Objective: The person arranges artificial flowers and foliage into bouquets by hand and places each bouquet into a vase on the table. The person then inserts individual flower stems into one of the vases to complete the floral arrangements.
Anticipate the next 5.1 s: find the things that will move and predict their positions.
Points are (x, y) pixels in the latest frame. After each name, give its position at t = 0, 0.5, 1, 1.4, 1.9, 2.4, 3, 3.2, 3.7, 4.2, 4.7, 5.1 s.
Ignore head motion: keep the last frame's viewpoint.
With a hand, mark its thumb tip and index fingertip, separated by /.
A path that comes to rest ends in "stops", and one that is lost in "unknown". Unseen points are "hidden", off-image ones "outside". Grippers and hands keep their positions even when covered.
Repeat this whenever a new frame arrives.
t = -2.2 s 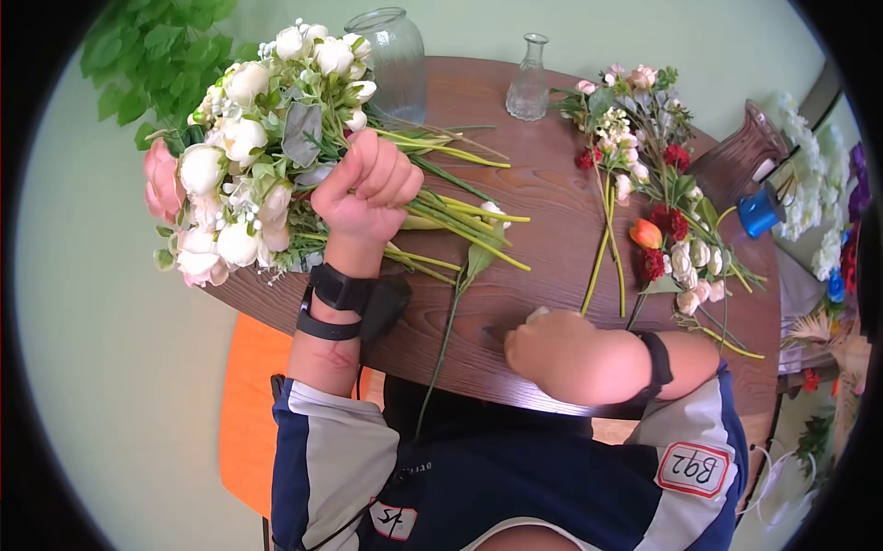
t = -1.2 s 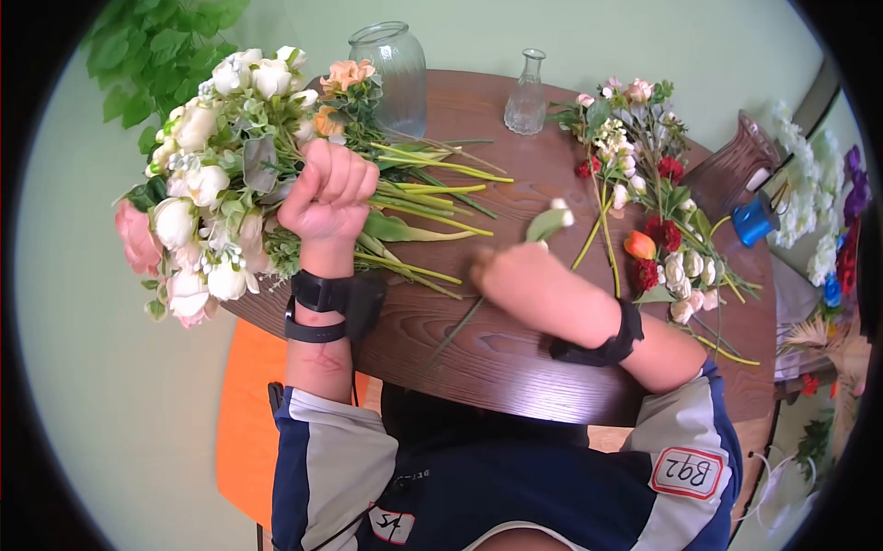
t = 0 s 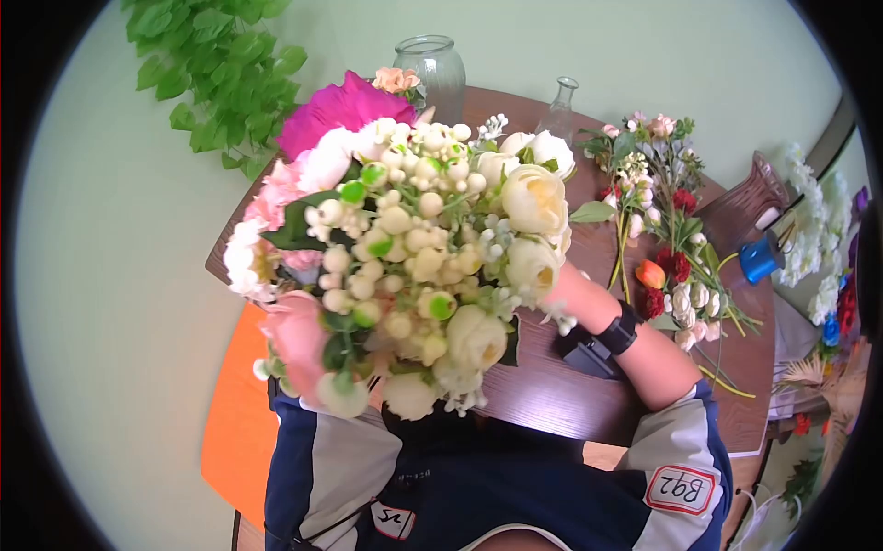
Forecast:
pink and white flower bouquet: (386, 262) (398, 252) (415, 221) (412, 213) (400, 194) (398, 173) (410, 161) (409, 156) (406, 150) (391, 145) (390, 139) (381, 133)
cream berry sprig: (400, 234) (405, 224) (416, 207) (405, 219) (384, 186) (382, 141) (405, 106) (418, 96) (409, 85) (420, 70) (428, 59) (427, 70)
white ranunculus bunch: (510, 262) (498, 247) (535, 241) (514, 268) (474, 254) (463, 185) (478, 140) (476, 136) (467, 123) (453, 118) (477, 115) (527, 100)
magenta peony stem: (342, 113) (363, 121) (424, 57) (456, 63) (477, 65) (466, 59) (464, 64) (467, 62) (467, 60) hidden hidden hidden
left hand: (425, 247)/(408, 259) (447, 246)/(430, 259) (452, 236)/(436, 249) (456, 238)/(442, 250) (459, 240)/(447, 252) (509, 228)/(486, 239) (511, 203)/(507, 218) (504, 198)/(516, 213) (498, 191)/(520, 190) (514, 205)/(523, 178) (522, 231)/(529, 174) (517, 207)/(521, 178)
right hand: (504, 281)/(496, 272) (503, 268)/(498, 262) (525, 249)/(517, 231) (494, 261)/(504, 250) (492, 265)/(486, 255) (490, 263)/(495, 245) (504, 248)/(531, 213) (507, 244)/(535, 210) (521, 249)/(538, 191) (536, 237)/(556, 186) (548, 231)/(567, 184) (573, 217)/(584, 174)

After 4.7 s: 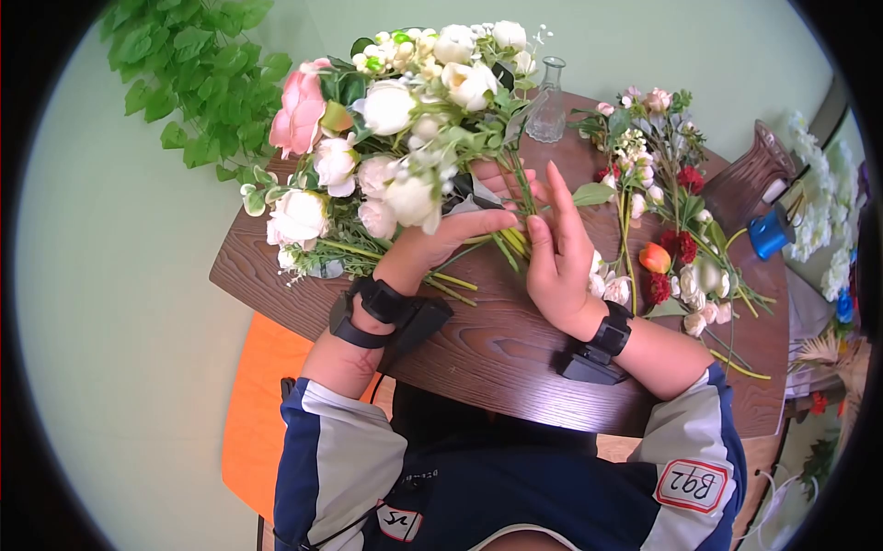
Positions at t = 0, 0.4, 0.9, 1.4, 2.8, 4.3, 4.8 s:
pink and white flower bouquet: (366, 138) (355, 133) (356, 143) (351, 164) (366, 135) (501, 101) (516, 86)
cream berry sprig: (396, 52) (391, 64) (392, 124) (366, 221) (437, 79) hidden (623, 126)
white ranunculus bunch: (448, 103) (499, 82) (645, 190) (576, 94) (568, 158) stops
magenta peony stem: hidden hidden (440, 47) (456, 41) (472, 136) (513, 129) (513, 129)
blush peony stem: (366, 186) (373, 180) (363, 209) (397, 92) (384, 173) (459, 146) (488, 159)
left hand: (510, 220)/(514, 160) (502, 196)/(506, 165) (474, 200)/(454, 218) (460, 256)/(442, 250) (490, 175)/(484, 203) (485, 175)/(485, 174) (491, 184)/(497, 193)
right hand: (538, 218)/(554, 167) (563, 202)/(570, 155) (552, 247)/(556, 224) (608, 183)/(618, 132) (475, 256)/(490, 227) (544, 180)/(534, 178) (553, 173)/(569, 152)

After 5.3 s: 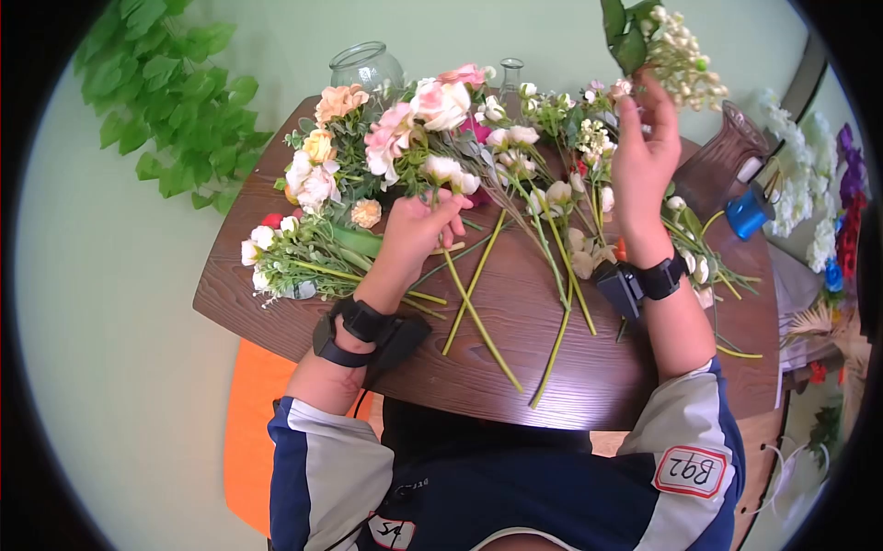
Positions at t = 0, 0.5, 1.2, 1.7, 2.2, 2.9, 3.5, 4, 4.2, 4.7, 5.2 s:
pink and white flower bouquet: (425, 127) (425, 127) (425, 127) (444, 114) (549, 31) (399, 125) (396, 130) (445, 123) (393, 155) (338, 142) (327, 159)
cream berry sprig: (676, 62) (562, 73) (565, 133) stops
blush peony stem: (450, 175) (440, 163) (444, 168) (446, 160) (425, 161) (367, 227) (338, 236) (380, 222) (344, 287) (312, 270) (291, 274)
left hand: (459, 197)/(465, 205) (434, 179)/(448, 196) (456, 193)/(457, 203) (443, 188)/(451, 197) (452, 192)/(468, 206) (416, 208)/(417, 231) (381, 201)/(399, 197) (449, 207)/(448, 190) (450, 223)/(456, 216) (434, 183)/(448, 208) (421, 199)/(412, 232)
right hand: (623, 100)/(636, 77) (571, 130)/(585, 126) (517, 184)/(539, 179) (484, 221)/(499, 220) (529, 154)/(512, 154) (467, 218)/(466, 212) (465, 223)/(460, 217) (468, 227)/(457, 211) (455, 247)/(442, 244) (443, 259)/(450, 278) (441, 268)/(451, 274)

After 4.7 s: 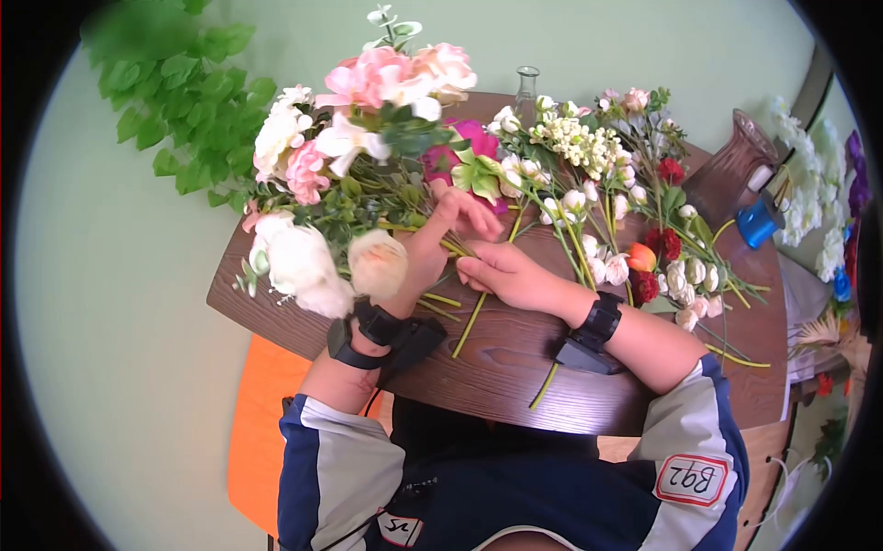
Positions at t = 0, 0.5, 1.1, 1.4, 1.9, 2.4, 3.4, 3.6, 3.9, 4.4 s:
pink and white flower bouquet: (362, 145) (346, 161) (326, 161) (340, 155) (354, 169) (385, 200) (437, 295) (441, 280) (460, 295) (438, 284)
cream berry sprig: (579, 142) (579, 142) (579, 142) (579, 142) (581, 135) (624, 62) (585, 101) (556, 82) (597, 60) (511, 131)
blush peony stem: (331, 269) (310, 272) (309, 263) (319, 255) (321, 266) (339, 301) hidden hidden hidden hidden
left hand: (453, 187)/(466, 211) (440, 202)/(430, 235) (425, 189)/(416, 224) (437, 193)/(426, 228) (444, 204)/(432, 230) (438, 230)/(432, 251) (457, 194)/(455, 212) (461, 191)/(459, 208) (467, 198)/(467, 214) (460, 199)/(464, 213)
right hand: (459, 262)/(465, 281) (457, 271)/(466, 277) (521, 214)/(534, 204) (514, 186)/(528, 195) (578, 189)/(586, 186) (659, 118)/(667, 96) (536, 211)/(527, 186) (528, 177)/(518, 162) (558, 130)/(543, 131) (510, 186)/(496, 149)

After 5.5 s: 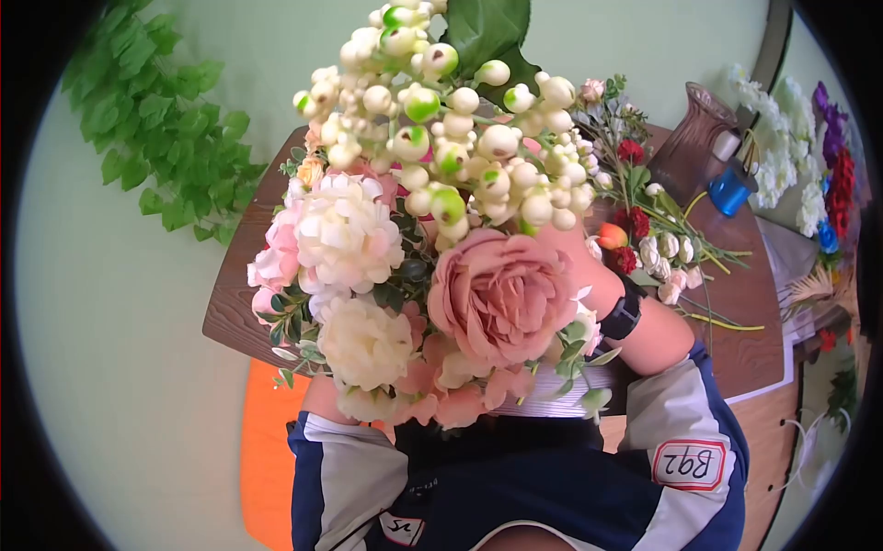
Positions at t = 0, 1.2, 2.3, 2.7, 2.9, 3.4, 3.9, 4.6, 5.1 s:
pink and white flower bouquet: (421, 296) (444, 314) (422, 330) (422, 332) (421, 322) (384, 250) (402, 269) (481, 307) (475, 289)
cream berry sprig: hidden (414, 96) (392, 250) (393, 252) (394, 241) (358, 131) (397, 147) (566, 236) (576, 206)
blush peony stem: hidden hidden hidden hidden hidden (418, 348) (454, 362) (517, 370) (512, 371)
left hand: (423, 216)/(434, 223) (418, 210)/(431, 212) (380, 223)/(396, 215) (375, 230)/(391, 218) (372, 229)/(389, 216) (340, 228)/(359, 211) (333, 241)/(352, 216) (475, 286)/(486, 239) (431, 301)/(441, 273)

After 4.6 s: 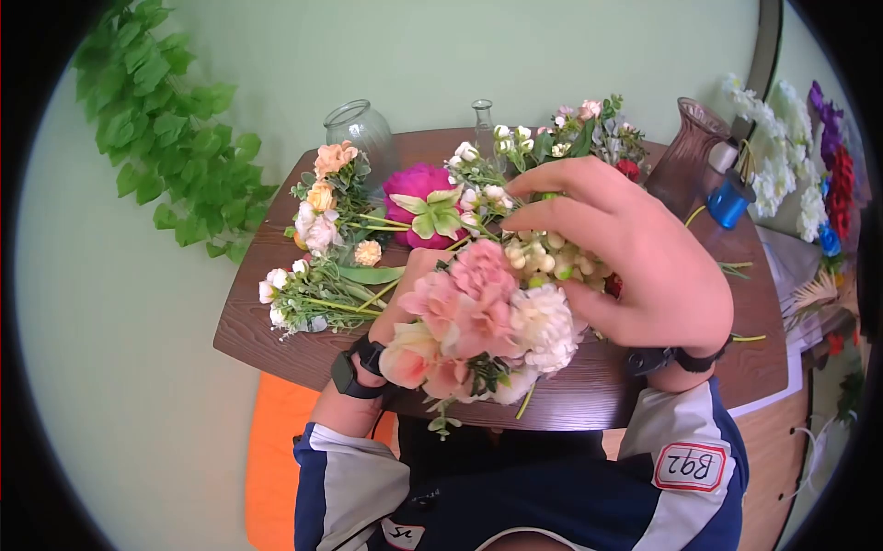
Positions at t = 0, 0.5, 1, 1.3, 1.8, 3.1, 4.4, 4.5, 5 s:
pink and white flower bouquet: (476, 324) (469, 306) (446, 311) (434, 305) (419, 294) (412, 302) (297, 237) (294, 236) (295, 216)
cream berry sprig: (552, 255) (556, 227) (524, 220) (484, 200) (460, 185) (438, 194) (249, 181) (246, 180) (250, 168)
blush peony stem: (510, 383) (504, 383) (485, 383) (466, 377) (447, 365) (446, 381) (286, 328) (280, 319) (280, 305)
left hand: (470, 304)/(481, 260) (428, 317)/(439, 292) (422, 284)/(432, 274) (404, 298)/(415, 291) (387, 283)/(400, 285) (332, 359)/(347, 380) (366, 212)/(375, 263) (366, 211)/(375, 261) (369, 215)/(382, 268)
right hand: (587, 277)/(533, 226) (576, 211)/(551, 175) (671, 197)/(619, 124) (558, 189)/(550, 164) (546, 181)/(539, 165) (521, 268)/(496, 176) (487, 212)/(471, 187) (464, 251)/(453, 210) (418, 284)/(426, 286)

